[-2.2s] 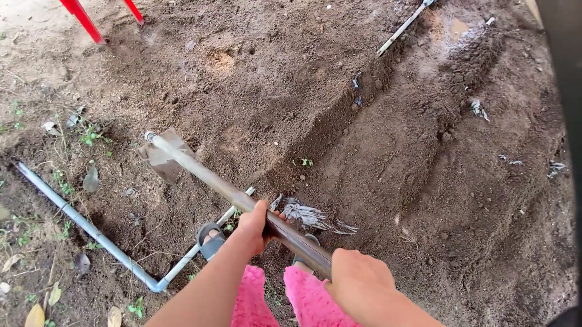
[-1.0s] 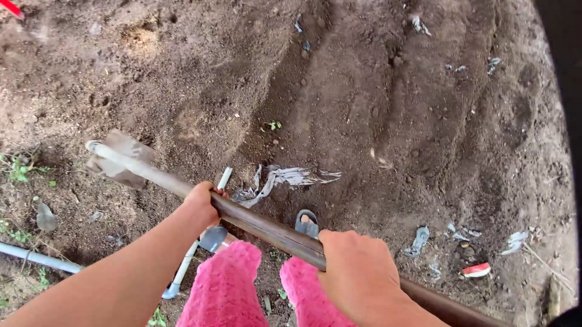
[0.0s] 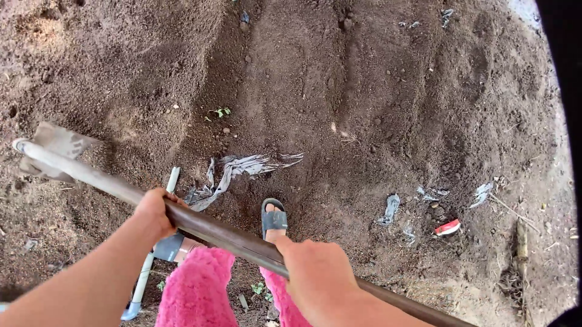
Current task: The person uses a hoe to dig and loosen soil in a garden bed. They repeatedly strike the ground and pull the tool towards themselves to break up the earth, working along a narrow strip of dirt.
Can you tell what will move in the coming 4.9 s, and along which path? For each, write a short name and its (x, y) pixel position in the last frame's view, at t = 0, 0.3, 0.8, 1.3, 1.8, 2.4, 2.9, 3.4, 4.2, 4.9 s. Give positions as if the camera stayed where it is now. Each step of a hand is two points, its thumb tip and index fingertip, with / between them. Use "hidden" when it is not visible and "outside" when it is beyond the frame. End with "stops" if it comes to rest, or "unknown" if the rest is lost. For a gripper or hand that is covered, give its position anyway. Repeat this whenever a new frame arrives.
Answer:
long wooden-handled hoe: (132, 195) (152, 203) (222, 221) (128, 208) (143, 207) (222, 213) (158, 210) (194, 226) (142, 274) outside
left hand: (166, 193)/(166, 198) (188, 202)/(186, 206) (279, 252)/(278, 241) (165, 199)/(168, 206) (176, 204)/(178, 215) (301, 231)/(311, 236) (213, 238)/(217, 212) (175, 227)/(202, 224) outside/(149, 326) outside
right hand: (287, 275)/(274, 243) (316, 294)/(295, 264) (352, 308)/(358, 293) (305, 256)/(288, 252) (293, 296)/(280, 261) (390, 301)/(374, 278) (338, 252)/(332, 246) (313, 229)/(308, 223) (300, 258)/(291, 245) outside

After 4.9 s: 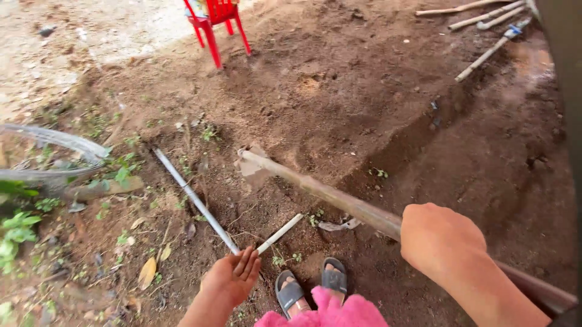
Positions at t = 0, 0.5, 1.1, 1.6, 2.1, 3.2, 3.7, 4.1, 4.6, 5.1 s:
long wooden-handled hoe: (326, 193) (324, 184) (281, 169) (244, 171) (278, 188) (290, 207) (272, 169) (288, 182) (309, 251) (303, 244)
left hand: (239, 255)/(248, 250) (278, 246)/(286, 243) (252, 203)/(262, 200) (234, 181)/(250, 196) (277, 170)/(281, 179) (305, 219)/(306, 229) (282, 188)/(280, 196) (294, 202)/(294, 207) (314, 271)/(315, 273) (303, 255)/(299, 254)
right hand: (427, 244)/(417, 246) (423, 219)/(412, 223) (375, 221)/(366, 234) (311, 242)/(305, 248) (320, 237)/(302, 238) outside (318, 277)/(316, 251) (338, 293)/(335, 255) outside outside

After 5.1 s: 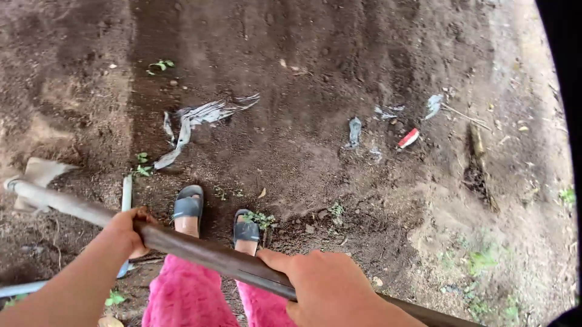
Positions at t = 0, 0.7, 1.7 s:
long wooden-handled hoe: (102, 216) (96, 214) (150, 245)
left hand: (150, 212)/(144, 216) (162, 240)/(167, 223) (221, 238)/(221, 244)
right hand: (295, 299)/(255, 255) (313, 272)/(305, 268) (385, 299)/(375, 281)

